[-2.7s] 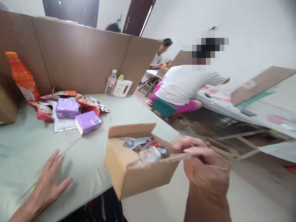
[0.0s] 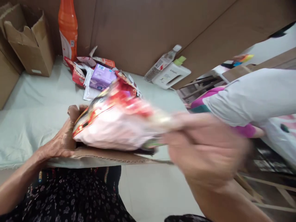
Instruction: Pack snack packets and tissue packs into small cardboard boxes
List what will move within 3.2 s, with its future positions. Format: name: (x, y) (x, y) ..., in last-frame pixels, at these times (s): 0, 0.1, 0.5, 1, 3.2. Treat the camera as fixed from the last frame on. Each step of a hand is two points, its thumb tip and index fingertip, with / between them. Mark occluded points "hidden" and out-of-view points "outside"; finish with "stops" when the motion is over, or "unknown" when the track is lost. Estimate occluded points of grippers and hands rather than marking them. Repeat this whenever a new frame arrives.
small open cardboard box: hidden hidden hidden (97, 132) (103, 134)
red and white snack packet with green stripe: (118, 120) (194, 79) (199, 76) (112, 58) (112, 58)
white Super Meal packet: hidden hidden (92, 137) (92, 137) (120, 75)
right hand: (158, 122)/(160, 122) (200, 106)/(196, 96) (229, 81)/(233, 77) (124, 76)/(118, 72) (132, 74)/(135, 76)

